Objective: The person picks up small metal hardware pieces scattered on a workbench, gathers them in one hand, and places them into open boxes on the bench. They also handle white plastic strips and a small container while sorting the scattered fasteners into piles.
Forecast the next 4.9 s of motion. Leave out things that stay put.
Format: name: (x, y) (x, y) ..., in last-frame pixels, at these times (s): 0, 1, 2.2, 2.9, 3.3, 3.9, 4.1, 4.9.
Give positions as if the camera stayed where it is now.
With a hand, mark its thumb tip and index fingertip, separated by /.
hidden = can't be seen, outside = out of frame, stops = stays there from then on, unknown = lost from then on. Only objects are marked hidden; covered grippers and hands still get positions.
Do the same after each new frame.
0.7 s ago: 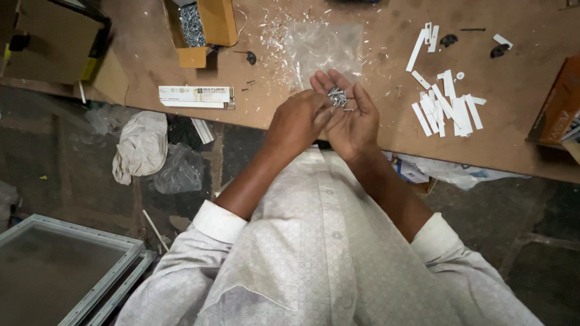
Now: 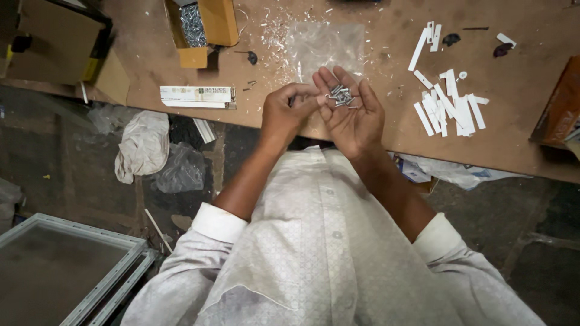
handful of silver screws: (341, 96) (342, 101) (330, 93) (322, 80) (318, 72) (311, 60) (310, 61) (315, 74)
left hand: (319, 101)/(316, 97) (265, 97)/(273, 96) (309, 98)/(310, 90) (305, 94)/(302, 85) (294, 82)/(293, 72) (286, 69)/(285, 64) (282, 64)/(281, 54) (296, 74)/(299, 65)
right hand: (365, 80)/(337, 68) (355, 88)/(333, 70) (355, 72)/(319, 61) (339, 59)/(308, 52) (332, 52)/(305, 45) (328, 38)/(301, 31) (326, 40)/(299, 33) (333, 54)/(306, 45)

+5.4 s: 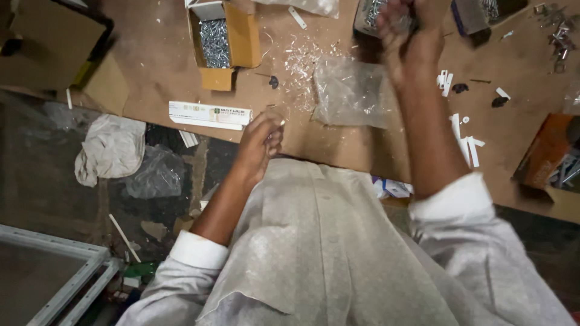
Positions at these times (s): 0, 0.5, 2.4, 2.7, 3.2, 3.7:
clear plastic bag: (353, 92) (348, 98) hidden outside stops
a few silver screws: hidden (268, 160) (136, 146) hidden hidden hidden
left hand: (275, 122)/(278, 123) (265, 151)/(266, 152) (117, 146)/(130, 132) (131, 138)/(140, 143) (195, 94)/(198, 92) (258, 125)/(253, 118)
right hand: (416, 8)/(408, 5) (374, 98)/(403, 63) (61, 32)/(39, 17) (193, 129)/(195, 128) (204, 84)/(192, 90) (271, 73)/(259, 75)

